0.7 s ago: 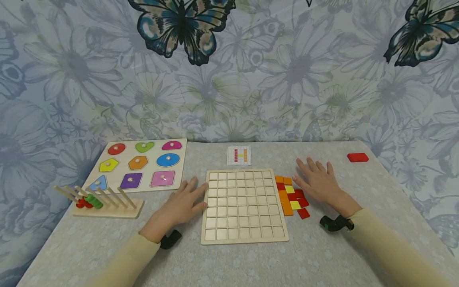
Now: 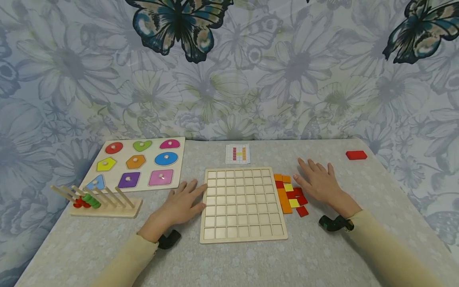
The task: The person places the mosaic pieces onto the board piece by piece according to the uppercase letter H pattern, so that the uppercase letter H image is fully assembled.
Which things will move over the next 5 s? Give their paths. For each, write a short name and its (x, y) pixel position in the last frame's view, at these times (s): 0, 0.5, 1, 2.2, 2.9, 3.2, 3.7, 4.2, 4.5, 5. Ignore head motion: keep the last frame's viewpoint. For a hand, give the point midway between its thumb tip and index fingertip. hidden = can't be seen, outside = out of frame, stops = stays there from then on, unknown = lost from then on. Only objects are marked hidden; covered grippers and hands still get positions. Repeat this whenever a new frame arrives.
red square mosaic tile: (298, 191) (298, 191) (298, 191) (298, 191) (298, 191) (298, 191) (297, 188) (297, 188) (298, 187) (290, 182)
left hand: (199, 194) (199, 196) (199, 204) stops
right hand: (291, 169) (292, 170) (289, 168) (293, 168) (289, 179) (293, 187) (293, 189) (292, 190) (292, 189) (283, 184)

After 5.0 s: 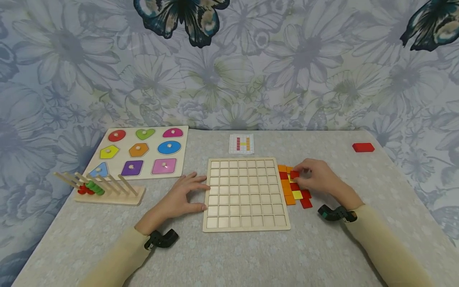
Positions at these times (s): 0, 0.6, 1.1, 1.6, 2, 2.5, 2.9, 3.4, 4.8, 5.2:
red square mosaic tile: (295, 175) (256, 166) (238, 166) (234, 167) (234, 168) stops
right hand: (288, 176) (249, 168) (232, 168) (227, 168) (227, 169) (227, 171) (227, 171) (227, 172) (227, 172) (239, 166)

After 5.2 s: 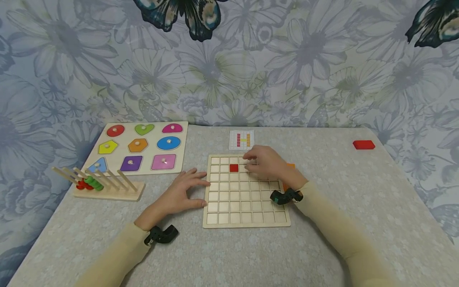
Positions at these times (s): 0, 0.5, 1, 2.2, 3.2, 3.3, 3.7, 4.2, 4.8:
red square mosaic tile: hidden (306, 191) (306, 191) (306, 190) (305, 185) (303, 183) (284, 176) (258, 174) (243, 174)
right hand: (239, 163) (275, 166) (294, 180) (299, 192) (298, 187) (296, 186) (277, 178) (250, 176) (235, 176)

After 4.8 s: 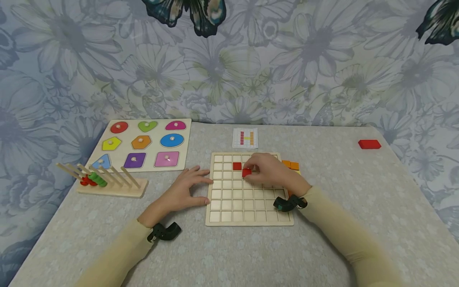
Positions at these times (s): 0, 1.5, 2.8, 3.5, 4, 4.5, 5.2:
red square mosaic tile: (247, 172) (237, 170) (238, 173) stops
right hand: (239, 175) (229, 172) (230, 175) (230, 175) (230, 175) (231, 174) (256, 167)

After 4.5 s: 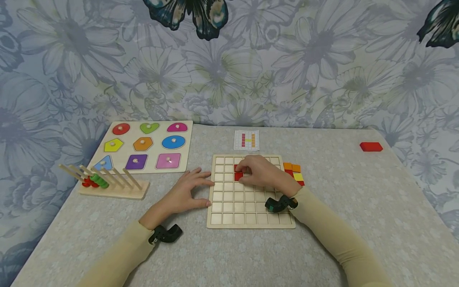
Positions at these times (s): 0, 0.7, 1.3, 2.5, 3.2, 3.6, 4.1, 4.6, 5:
red square mosaic tile: (301, 183) (301, 183) (301, 183) (301, 183) (300, 183) (300, 183) (301, 182) (298, 177) (279, 174)
right hand: (232, 176) (258, 169) (292, 175) (298, 185) (294, 186) (293, 186) (294, 184) (292, 180) (271, 177)

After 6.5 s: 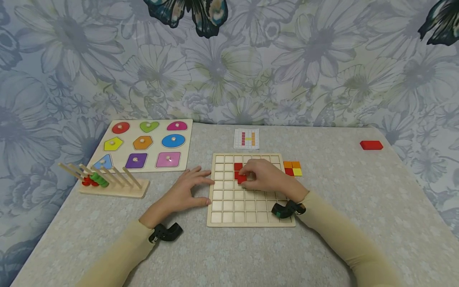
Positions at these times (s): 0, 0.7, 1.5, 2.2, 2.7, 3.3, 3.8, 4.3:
right hand: (234, 181) (233, 181) (232, 184) (231, 186) (232, 185) (256, 173) (282, 172) (286, 171)

